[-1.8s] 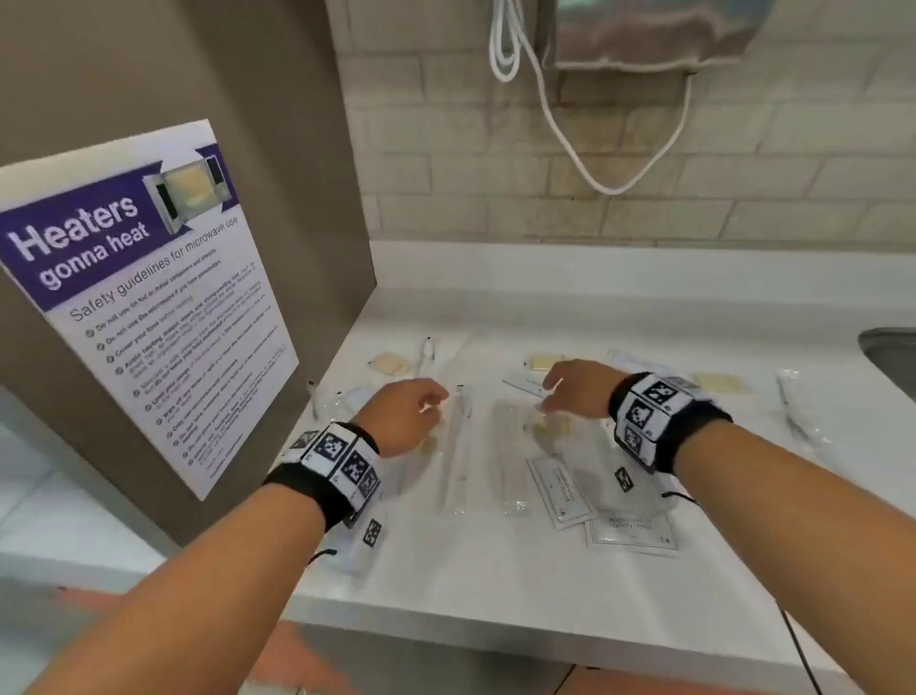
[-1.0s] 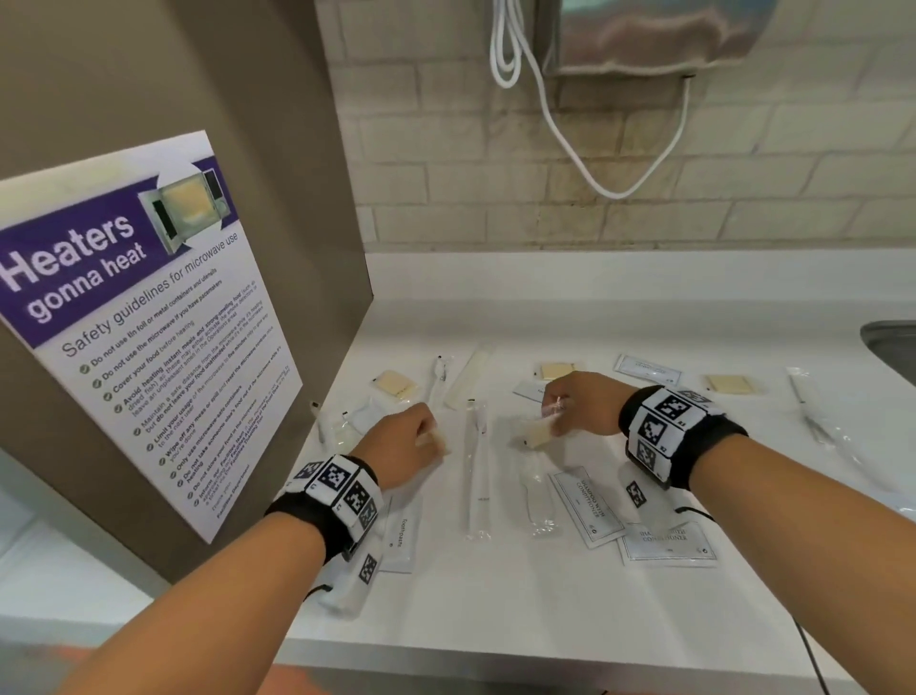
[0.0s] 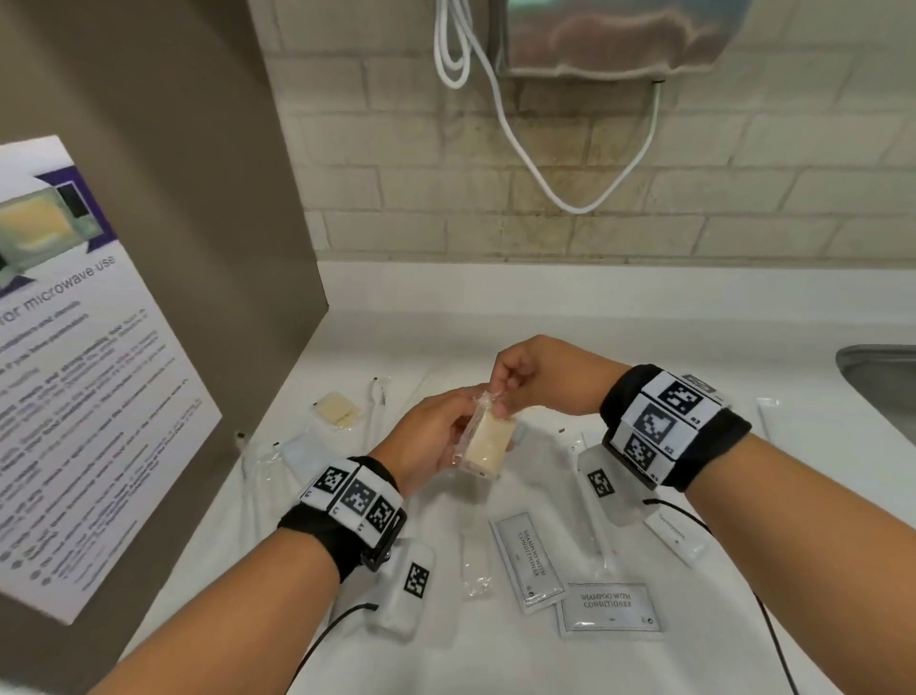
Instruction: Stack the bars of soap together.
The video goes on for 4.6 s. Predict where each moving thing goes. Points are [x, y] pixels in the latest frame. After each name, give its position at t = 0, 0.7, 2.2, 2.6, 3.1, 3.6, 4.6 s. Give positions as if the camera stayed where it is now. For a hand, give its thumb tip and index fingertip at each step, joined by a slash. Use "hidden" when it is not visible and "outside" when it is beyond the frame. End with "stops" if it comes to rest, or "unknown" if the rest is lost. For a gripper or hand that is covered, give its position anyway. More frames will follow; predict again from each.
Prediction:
wrapped cream soap bar: [487, 443] [521, 435] [359, 408] hidden hidden hidden hidden
wrapped cream soap bar: hidden hidden [419, 399] [332, 411] [286, 398] [286, 387] [358, 349]
wrapped cream soap bar: [336, 410] [336, 410] hidden hidden [336, 415] [343, 386] [410, 348]
left hand: [479, 403]/[508, 398] [536, 412]/[543, 404] [348, 354]/[388, 379] [349, 383]/[355, 378] [304, 375]/[303, 365] [312, 368]/[301, 360] [393, 344]/[379, 333]
right hand: [491, 414]/[494, 400] [519, 403]/[506, 396] [418, 366]/[404, 360] [320, 381]/[308, 354] [336, 406]/[315, 394] [341, 395]/[331, 375] [416, 322]/[409, 318]

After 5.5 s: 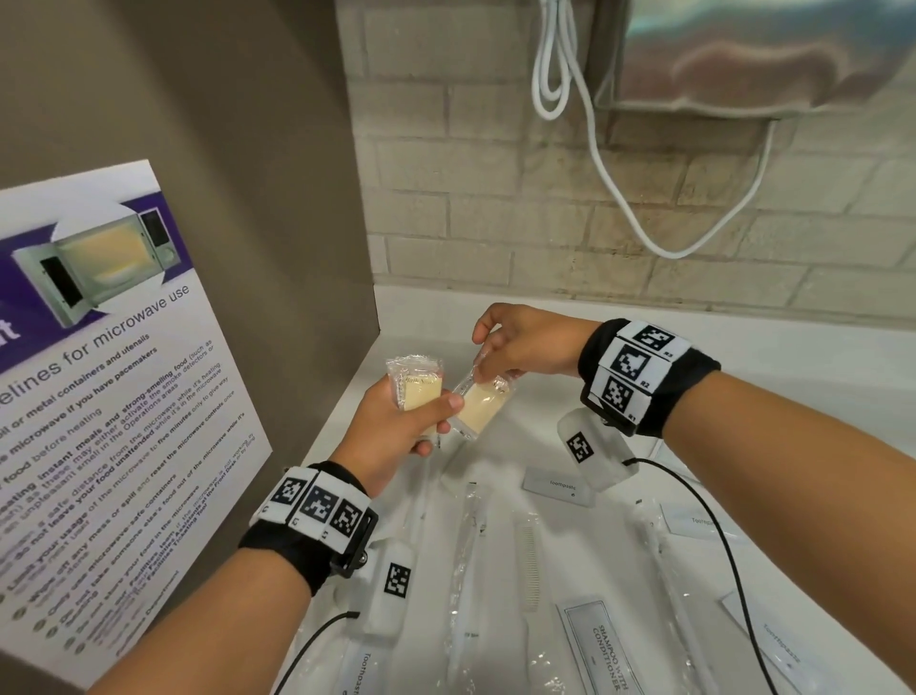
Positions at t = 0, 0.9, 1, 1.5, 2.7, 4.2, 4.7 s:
wrapped cream soap bar: [481, 406] [482, 418] [508, 427] [681, 430] [753, 433] hidden hidden
wrapped cream soap bar: hidden hidden hidden [854, 514] [880, 453] [873, 445] [855, 421]
left hand: [459, 397]/[446, 384] [458, 345]/[518, 387] [512, 359]/[539, 392] [693, 439]/[705, 414] [774, 442]/[755, 414] [820, 433]/[793, 407] [829, 443]/[791, 402]
right hand: [473, 381]/[472, 349] [482, 390]/[475, 379] [509, 393]/[501, 380] [752, 397]/[748, 386] [872, 462]/[842, 434] [842, 428]/[826, 423] [818, 416]/[823, 370]

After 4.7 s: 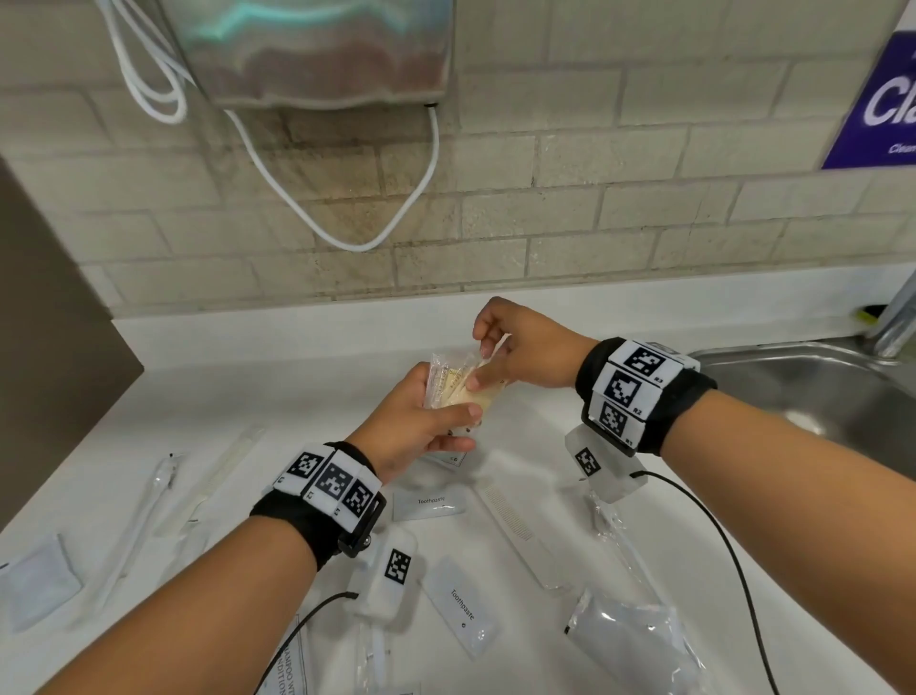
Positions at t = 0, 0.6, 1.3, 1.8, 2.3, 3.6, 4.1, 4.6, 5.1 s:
wrapped cream soap bar: [469, 387] [498, 347] [505, 355] [490, 352] [487, 346] stops
left hand: [480, 408]/[466, 373] [495, 373]/[494, 349] [493, 371]/[492, 347] [487, 359]/[470, 346] [481, 349]/[459, 346] [477, 353]/[456, 339] [482, 357]/[460, 334] stops
right hand: [466, 385]/[473, 341] [502, 374]/[508, 354] [505, 375]/[500, 351] [502, 366]/[511, 356] [497, 356]/[508, 354] [493, 359]/[512, 344] [500, 358]/[515, 345] stops

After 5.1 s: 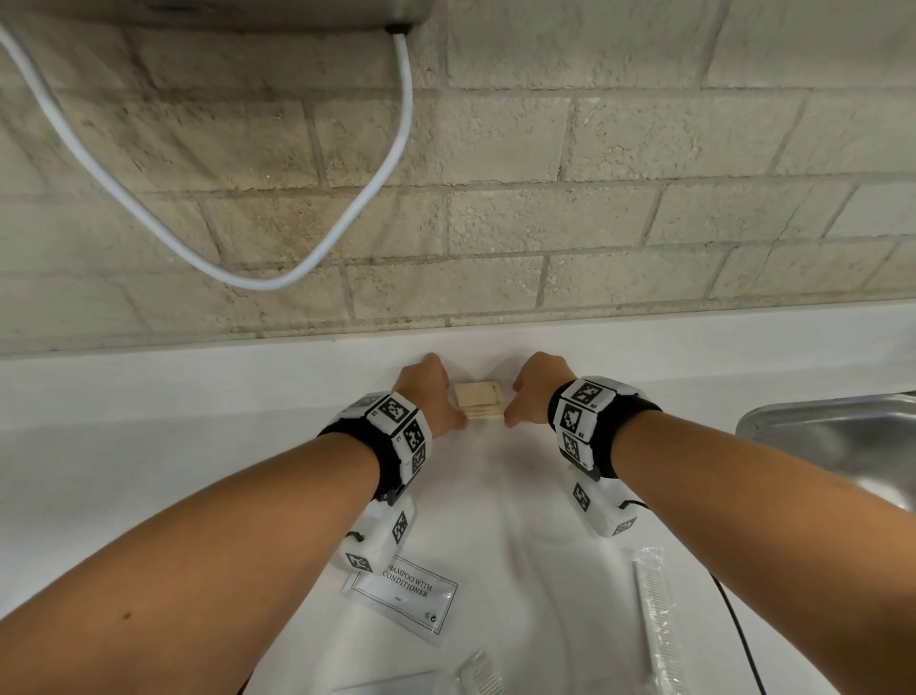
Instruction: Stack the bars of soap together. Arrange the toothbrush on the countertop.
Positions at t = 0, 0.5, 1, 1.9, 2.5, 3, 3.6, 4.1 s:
toothbrush in clear wrapper: hidden outside outside outside outside [242, 677] [48, 682] outside
toothbrush in clear wrapper: hidden outside outside outside outside outside [28, 614] outside
white shampoo sachet: [405, 593] [405, 593] [401, 664] outside outside stops
left hand: [471, 426]/[443, 387] [458, 478]/[438, 444] outside/[369, 684] outside outside outside outside outside
right hand: [505, 424]/[520, 394] [541, 508]/[563, 461] outside/[646, 694] [675, 675]/[687, 654] outside outside outside outside

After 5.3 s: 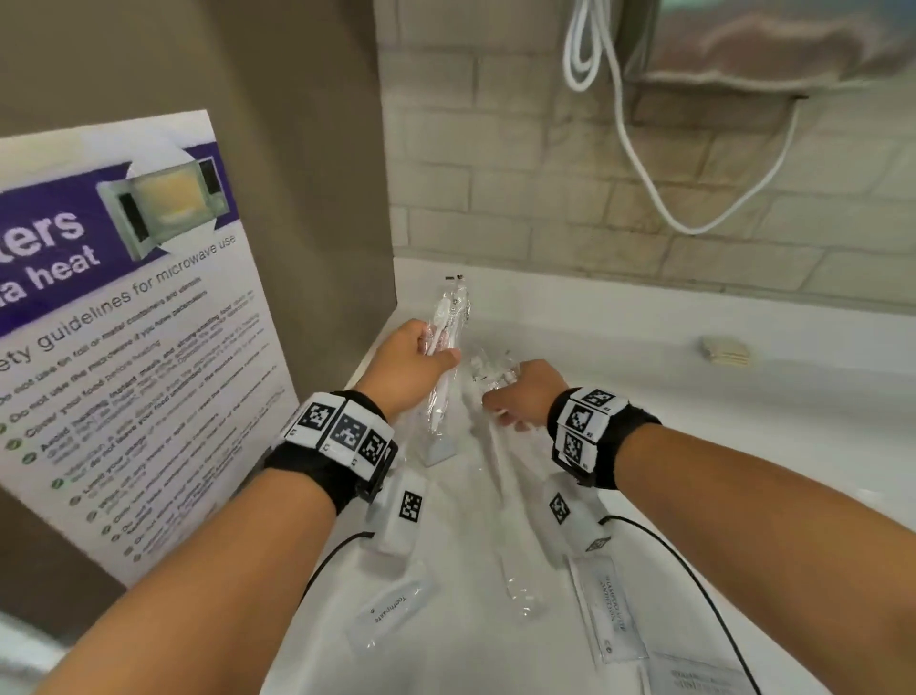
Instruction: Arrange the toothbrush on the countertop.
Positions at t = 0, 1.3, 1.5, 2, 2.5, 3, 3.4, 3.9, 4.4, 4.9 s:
toothbrush in clear wrapper: [504, 480] [494, 353] [503, 355] [493, 348] [505, 355] [506, 322] [506, 322] [506, 322] [508, 318] [497, 318]
toothbrush in clear wrapper: [444, 365] [468, 284] [472, 272] stops
toothbrush in clear wrapper: [510, 502] [483, 287] [479, 253] [479, 253] [479, 253] [479, 253] [479, 253] [479, 253] [492, 271] [483, 288]
toothbrush in clear wrapper: [448, 358] hidden hidden [449, 261] [451, 255] [451, 255] [451, 255] [451, 255] [452, 270] [451, 288]
toothbrush in clear wrapper: [437, 358] [437, 301] [423, 324] [423, 334] [429, 333] [426, 324] [420, 325] [419, 328] [427, 303] [426, 303]
left hand: [460, 346]/[442, 346] [450, 334]/[437, 337] [419, 320]/[420, 325] [427, 333]/[426, 331] [435, 347]/[427, 333] [419, 352]/[413, 354] [411, 347]/[411, 339] [409, 343]/[406, 321] [469, 356]/[473, 342] [460, 353]/[464, 336]
right hand: [489, 406]/[494, 405] [456, 313]/[489, 330] [498, 308]/[519, 310] [483, 320]/[500, 323] [501, 323]/[520, 332] [437, 357]/[435, 336] [429, 357]/[430, 333] [435, 351]/[435, 326] [473, 370]/[481, 342] [461, 371]/[469, 343]

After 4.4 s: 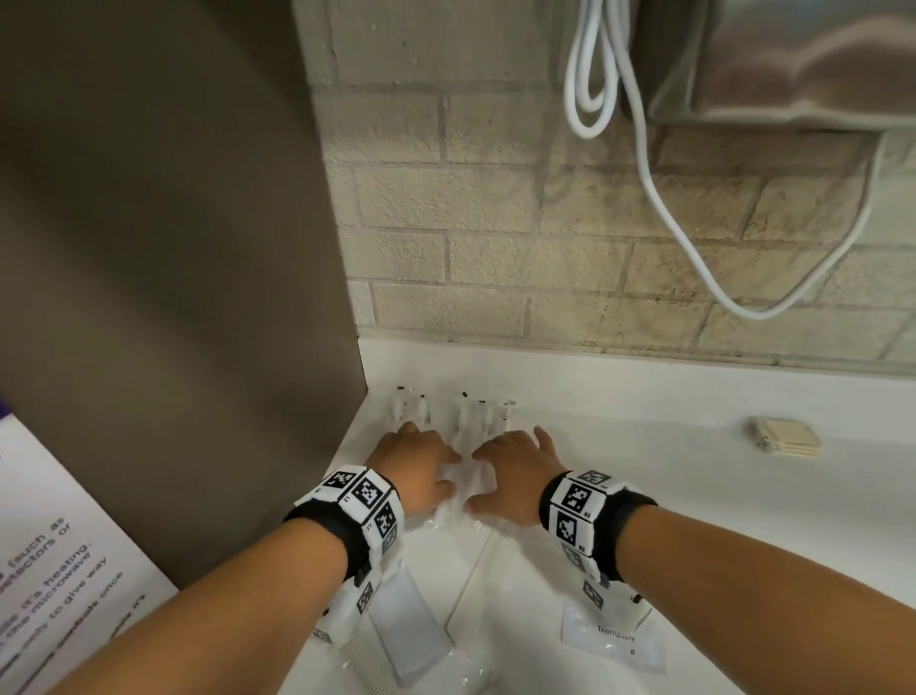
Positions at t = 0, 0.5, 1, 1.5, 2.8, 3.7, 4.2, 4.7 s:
toothbrush in clear wrapper: [505, 420] [492, 420] [492, 421] [490, 434] [493, 448] [501, 442] stops
toothbrush in clear wrapper: [481, 423] [470, 422] [468, 422] [472, 448] stops
left hand: [458, 478]/[462, 450] [446, 472]/[451, 443] [447, 468]/[448, 437] [469, 481]/[471, 457] [473, 484]/[475, 458] stops
right hand: [465, 500]/[472, 449] [449, 502]/[457, 450] [449, 501]/[456, 450] [470, 481]/[493, 465] [483, 494]/[480, 454] [493, 506]/[495, 452] stops

